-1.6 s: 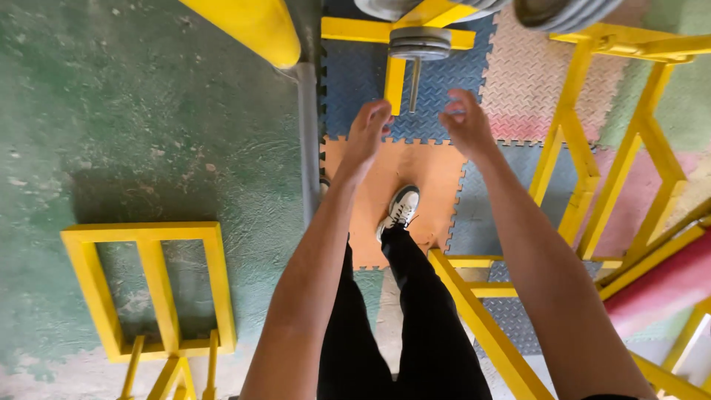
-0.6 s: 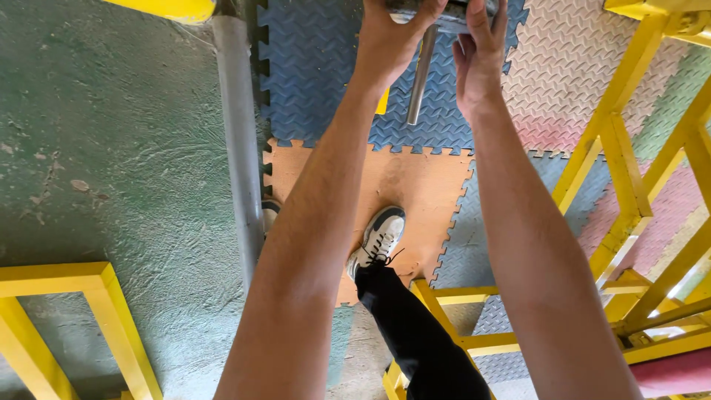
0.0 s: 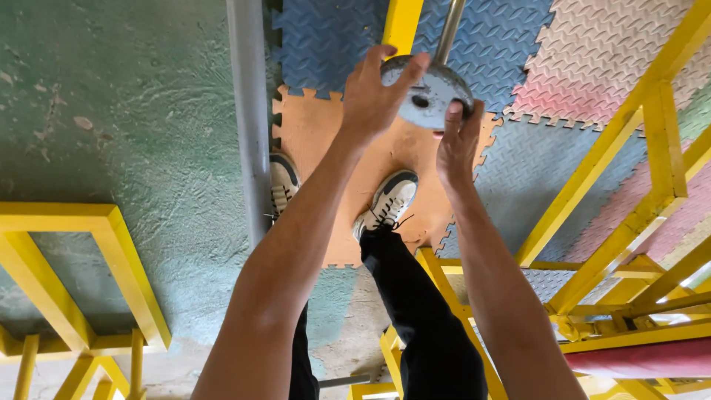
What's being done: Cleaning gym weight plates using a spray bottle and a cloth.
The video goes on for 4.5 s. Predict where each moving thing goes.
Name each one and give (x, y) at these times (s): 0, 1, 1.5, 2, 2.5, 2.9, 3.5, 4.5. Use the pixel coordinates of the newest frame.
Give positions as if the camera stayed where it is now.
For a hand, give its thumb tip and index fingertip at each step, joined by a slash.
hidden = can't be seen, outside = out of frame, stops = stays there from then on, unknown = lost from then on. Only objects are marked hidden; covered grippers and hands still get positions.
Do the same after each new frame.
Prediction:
dark grey weight plate: (425, 94) (310, 99) (305, 81) stops
blue-grey weight plate: hidden hidden hidden hidden (434, 29) (363, 105) (299, 107) (298, 87)
left hand: (424, 64)/(390, 50) (279, 92)/(284, 87) (378, 26)/outside outside/(445, 4) (431, 30)/outside (361, 95)/(332, 85) (311, 126)/(275, 116) outside
right hand: (455, 105)/(455, 104) (349, 89)/(356, 80) (459, 54)/(479, 27) outside/(521, 6) (475, 42)/(489, 36) (402, 105)/(415, 110) (338, 106)/(341, 104) outside

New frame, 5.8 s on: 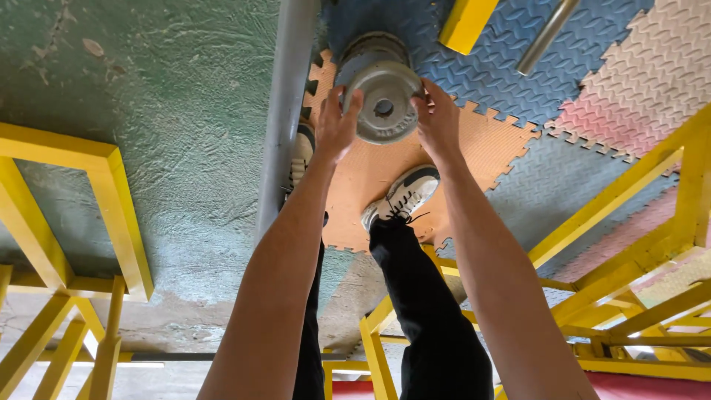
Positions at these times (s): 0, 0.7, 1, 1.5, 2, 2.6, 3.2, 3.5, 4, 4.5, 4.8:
left hand: (359, 92)/(344, 87) (347, 93)/(331, 90) (370, 108)/(351, 91) (372, 155)/(354, 84) outside/(303, 157) unknown
right hand: (414, 97)/(419, 79) (388, 106)/(410, 73) (400, 129)/(407, 104) (425, 153)/(426, 116) (530, 270)/(550, 174) unknown

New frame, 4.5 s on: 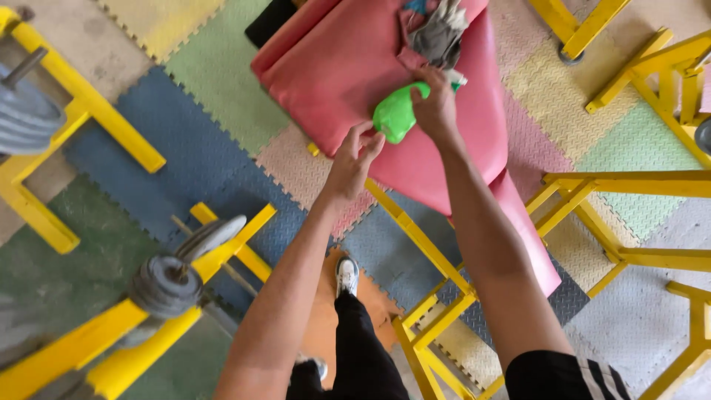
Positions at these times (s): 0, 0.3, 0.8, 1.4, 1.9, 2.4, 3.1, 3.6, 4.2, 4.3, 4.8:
multicoloured cleaning cloth: (433, 33) (433, 33) (431, 37) (354, 94) (289, 215) (274, 297) (286, 258) (287, 234) (269, 221) (282, 231) (269, 222)
left hand: (381, 137)/(373, 123) (385, 104)/(375, 93) (425, 74)/(390, 46) (343, 98)/(331, 79) (242, 249)/(249, 234) (208, 369)/(208, 352) (229, 353)/(232, 342) (256, 318)/(256, 311) (252, 309)/(253, 302) stops
right hand: (414, 89)/(417, 71) (413, 72)/(423, 42) (425, 46)/(427, 38) (351, 101)/(354, 91) (248, 271)/(226, 237) (211, 395)/(178, 378) (231, 315)/(230, 302) (244, 285)/(247, 268) (225, 269)/(227, 264) (237, 280)/(241, 269) (225, 279)/(228, 264)

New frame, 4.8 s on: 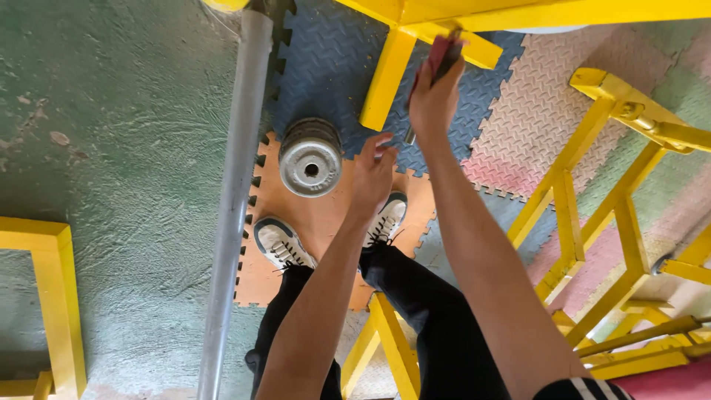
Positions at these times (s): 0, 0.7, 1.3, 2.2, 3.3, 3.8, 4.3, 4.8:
multicoloured cleaning cloth: (440, 61) (382, 92) (383, 83) (371, 142) (499, 5) outside outside (485, 2)
left hand: (393, 150)/(390, 136) (371, 130)/(364, 114) (361, 117)/(357, 105) (385, 123)/(377, 106) (473, 114)/(454, 74) (495, 69)/(465, 28) (491, 68)/(463, 30) (457, 88)/(434, 49)
right hand: (426, 63)/(453, 50) (376, 106)/(380, 78) (374, 102)/(390, 72) (366, 167)/(373, 139) (469, 50)/(473, 10) (495, 58)/(483, 5) (579, 35)/outside (460, 55)/(450, 33)

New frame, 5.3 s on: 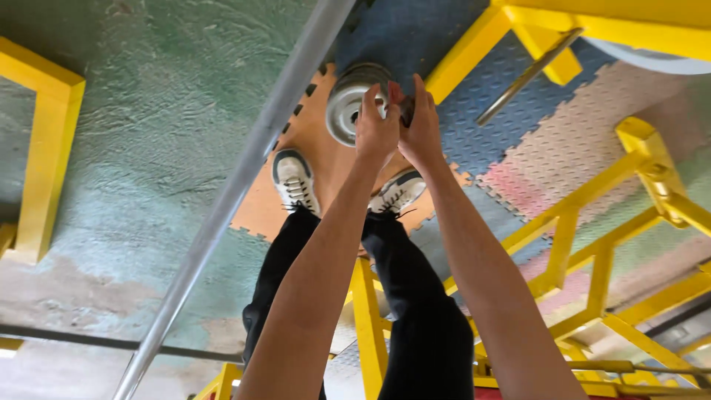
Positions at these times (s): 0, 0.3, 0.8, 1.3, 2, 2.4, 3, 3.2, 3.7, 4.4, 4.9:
silver-grey rimmed weight plate: (350, 116) (357, 117) (355, 120) (393, 142) outside hidden outside outside outside outside outside
multicoloured cleaning cloth: (400, 103) (383, 129) (375, 134) (444, 137) outside outside outside outside outside outside outside
left hand: (394, 106)/(375, 85) (356, 129)/(327, 102) (345, 125)/(321, 102) (366, 145)/(339, 132) outside unknown
right hand: (394, 110)/(415, 76) (382, 120)/(386, 119) (375, 132)/(379, 123) (432, 133)/(449, 116) outside outside outside outside outside outside outside

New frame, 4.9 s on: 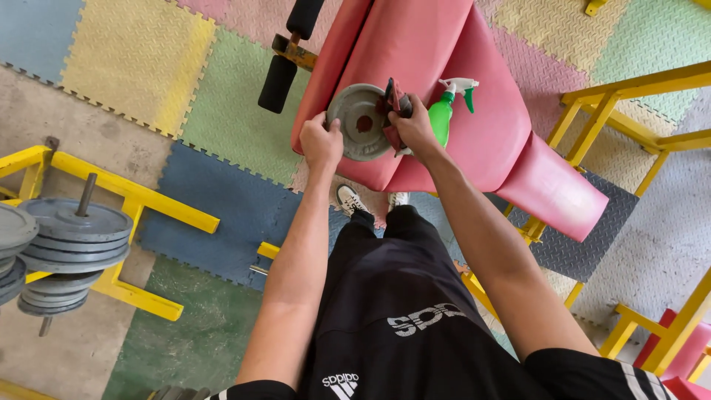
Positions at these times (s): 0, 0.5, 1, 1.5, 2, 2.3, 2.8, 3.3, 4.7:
multicoloured cleaning cloth: (396, 113) (418, 97) (447, 105) (415, 156) (402, 158) (411, 104) (353, 114) (344, 112) (363, 99)
green spray bottle: (442, 116) (442, 116) (442, 116) (405, 179) (374, 193) (359, 200) (335, 205) (327, 209) (338, 205)
left hand: (337, 120)/(327, 113) (352, 123)/(336, 104) (400, 137)/(391, 118) (393, 131)/(379, 113) (374, 143)/(366, 133) (362, 149)/(363, 144) (333, 165)/(327, 137) (324, 165)/(316, 138) (332, 161)/(325, 136)
right hand: (390, 115)/(394, 101) (413, 101)/(420, 91) (430, 120)/(453, 98) (414, 179)/(396, 146) (404, 156)/(383, 143) (414, 94)/(407, 89) (346, 146)/(340, 114) (325, 141)/(319, 107) (355, 116)/(357, 80)

